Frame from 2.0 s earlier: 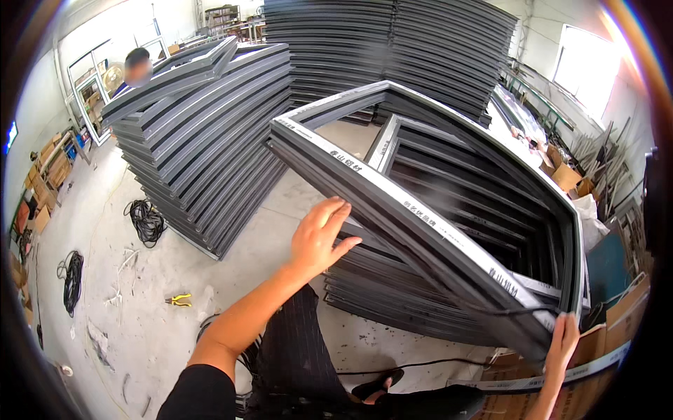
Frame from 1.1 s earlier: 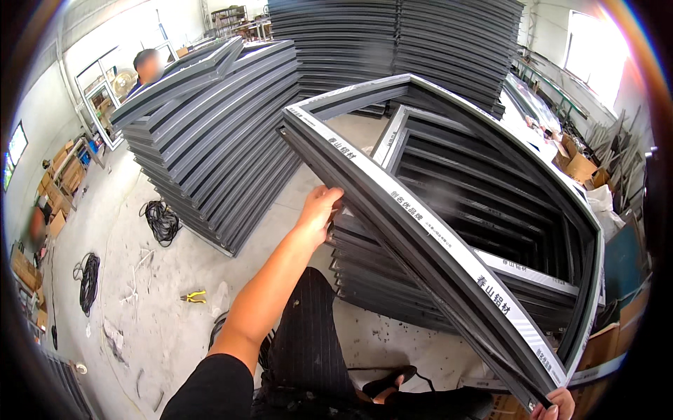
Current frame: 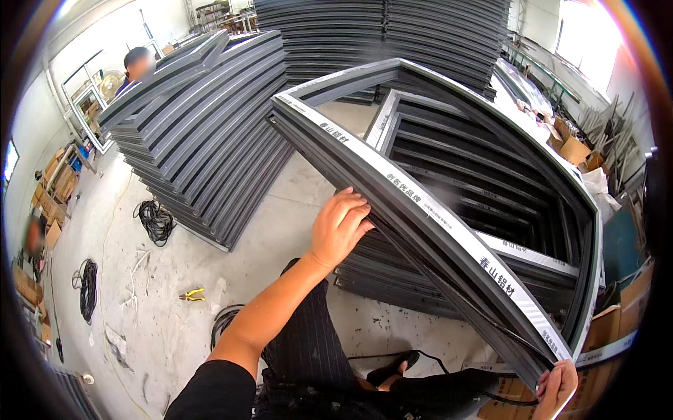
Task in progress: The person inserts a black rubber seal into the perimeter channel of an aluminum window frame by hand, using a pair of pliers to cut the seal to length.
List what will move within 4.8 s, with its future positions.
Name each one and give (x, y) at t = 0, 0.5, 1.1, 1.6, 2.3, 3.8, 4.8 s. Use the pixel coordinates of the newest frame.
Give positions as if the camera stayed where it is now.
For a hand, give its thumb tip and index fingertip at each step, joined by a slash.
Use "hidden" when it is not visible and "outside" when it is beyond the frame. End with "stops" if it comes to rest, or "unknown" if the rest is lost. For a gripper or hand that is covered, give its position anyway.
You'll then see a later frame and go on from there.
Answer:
dark grey aluminum window frame with white tape: (457, 192) (460, 193) (463, 198) (472, 203) (448, 190) (475, 203) (489, 217)
long black rubber seal strip: (505, 331) (509, 348) (507, 342) (502, 340) (504, 335) (505, 407) (488, 413)
left hand: (373, 227)/(367, 209) (396, 245)/(397, 234) (433, 289)/(436, 279) (454, 311)/(457, 303) (316, 166)/(322, 171) (414, 241)/(410, 261) (442, 307)/(434, 317)
right hand: (559, 366)/(548, 380) (543, 376)/(545, 378) (527, 380)/(535, 377) (519, 382)/(529, 379) (542, 365)/(554, 360) outside/(520, 414) outside

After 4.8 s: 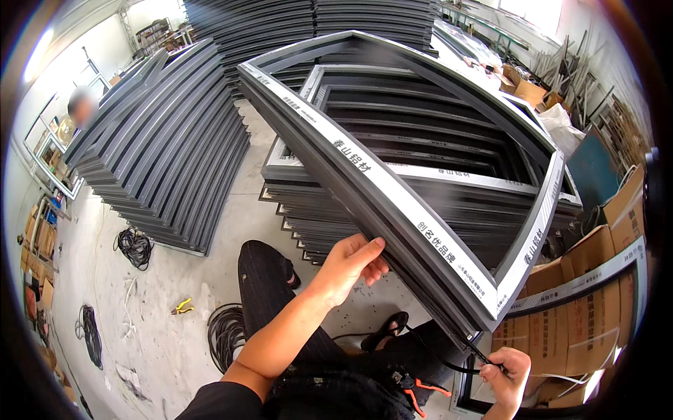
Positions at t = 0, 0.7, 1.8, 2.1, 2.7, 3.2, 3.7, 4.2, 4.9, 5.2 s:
dark grey aluminum window frame with white tape: (410, 147) (408, 149) (409, 150) (410, 151) (417, 151) (419, 151) (419, 152) (418, 151) (425, 168) (425, 148)
long black rubber seal strip: (475, 352) (469, 354) (457, 352) (463, 353) (462, 356) (459, 359) (460, 352) (458, 353) (364, 345) (302, 304)
left hand: (383, 242)/(383, 257) (319, 168)/(335, 197) (331, 182)/(354, 208) (384, 245)/(389, 266) (415, 285)/(412, 310) (431, 305)/(433, 331) (439, 311)/(432, 334) (427, 302)/(430, 321) (348, 301)/(364, 320) (306, 229)/(330, 236)
right hand: (483, 366)/(487, 368) (475, 369)/(480, 369) (457, 375)/(466, 372) (464, 371)/(473, 371) (462, 376)/(477, 372) (459, 379)/(469, 376) (471, 371)/(473, 373) (471, 368)/(480, 362) (492, 253)/(502, 270) (441, 239)/(455, 262)

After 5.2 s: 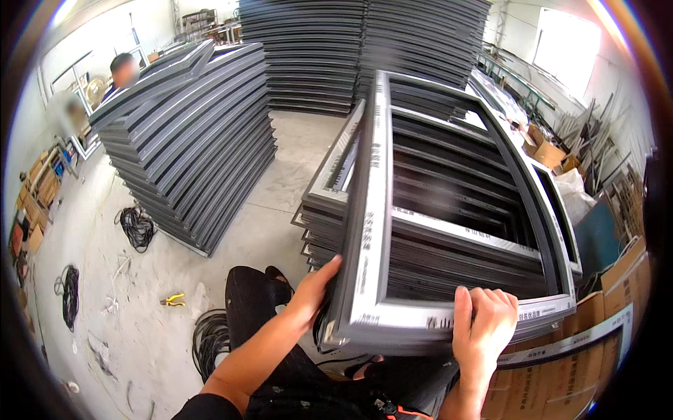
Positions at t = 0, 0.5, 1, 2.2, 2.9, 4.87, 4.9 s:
dark grey aluminum window frame with white tape: (457, 205) (453, 199) (441, 204) stops
long black rubber seal strip: (319, 331) (340, 299) (333, 319) (332, 317) (332, 323) (318, 337) (319, 337)
orange-handled cutting pliers: (397, 413) (397, 413) (394, 408) (373, 350) (372, 350) hidden hidden
left hand: (337, 261)/(357, 271) (330, 295)/(346, 310) (318, 325)/(335, 345) (324, 328)/(323, 332) (327, 332)/(321, 328) (350, 287)/(336, 303) (351, 288)/(335, 304)
right hand: (464, 292)/(472, 312) (431, 366)/(438, 355) (392, 411)/(402, 395) (362, 374)/(371, 360) (362, 372)/(369, 357) (296, 387)/(287, 385) (295, 386)/(287, 383)

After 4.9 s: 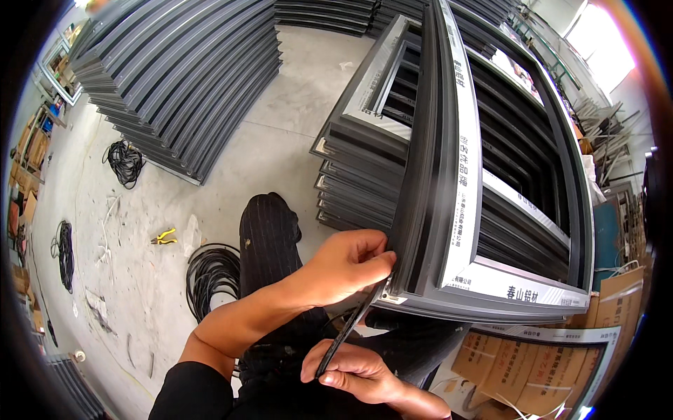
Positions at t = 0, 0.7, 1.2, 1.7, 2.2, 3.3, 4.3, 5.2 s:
long black rubber seal strip: (352, 323) (351, 329) (354, 323) (373, 330) (369, 336) (413, 317) stops
left hand: (397, 256)/(373, 276) (386, 283)/(374, 300) (385, 231)/(381, 272) (393, 262)/(390, 281) (389, 285)/(386, 295) (383, 296)/(380, 310) (386, 303)/(392, 308) (392, 297)/(389, 318)
right hand: (322, 384)/(310, 379) (333, 368)/(326, 364) (338, 362)/(334, 356) (382, 376)/(387, 369) (380, 379)/(389, 372) (451, 329)/(456, 319) (445, 326)/(449, 313) (445, 329)/(448, 316)

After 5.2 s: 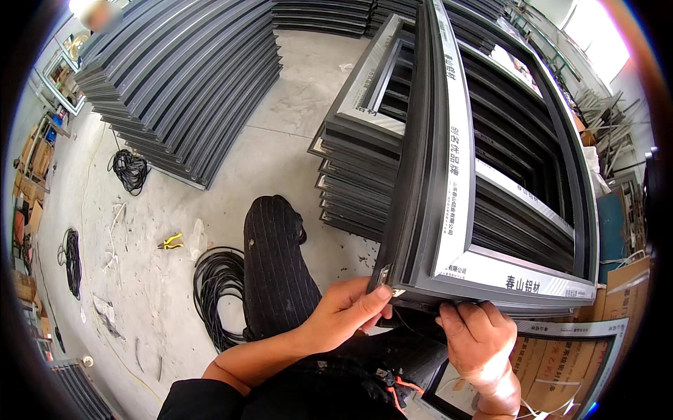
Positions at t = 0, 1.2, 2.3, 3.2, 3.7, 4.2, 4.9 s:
dark grey aluminum window frame with white tape: (497, 160) (449, 140) (450, 139) (452, 144) (450, 147) (449, 140) (449, 140)
long black rubber seal strip: (415, 315) (477, 315) (496, 326) (479, 303) (475, 302) (434, 282) (393, 290)
left hand: (390, 290)/(388, 313) (283, 152)/(294, 183) (279, 151)/(285, 174) (373, 216)/(375, 249) (285, 149)/(293, 168) (340, 237)/(344, 250) (392, 219)/(398, 236)
right hand: (446, 323)/(448, 309) (511, 333)/(517, 326) (533, 339)/(536, 334) (509, 329)/(514, 325) (500, 324)/(508, 319) (471, 346)/(476, 342) (470, 351)/(481, 328)

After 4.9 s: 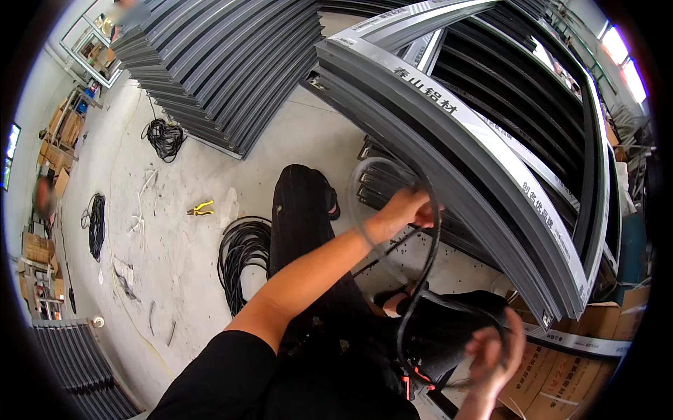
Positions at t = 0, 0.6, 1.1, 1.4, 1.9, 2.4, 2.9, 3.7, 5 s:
dark grey aluminum window frame with white tape: (489, 126) (489, 126) (489, 126) (489, 126) (498, 125) (498, 127) (504, 132) (507, 130) (531, 133)
long black rubber seal strip: (426, 268) (402, 261) (431, 255) (424, 233) (538, 308) (529, 303) (528, 305) (515, 303) (529, 318)
left hand: (432, 196)/(435, 216) (439, 231)/(437, 253) (455, 288)/(458, 280) (436, 282)/(444, 273) (410, 163)/(408, 182) (440, 181)/(437, 218) (472, 215)/(464, 255) (440, 193)/(436, 228) (394, 155)/(390, 183)
right hand: (495, 339)/(507, 318) (501, 280)/(497, 275) (501, 325)/(504, 319) (412, 298)/(436, 273) (563, 353)/(571, 342) (545, 340)/(549, 336) (543, 332)/(549, 326) (544, 328)/(548, 327) (562, 331)/(564, 327)

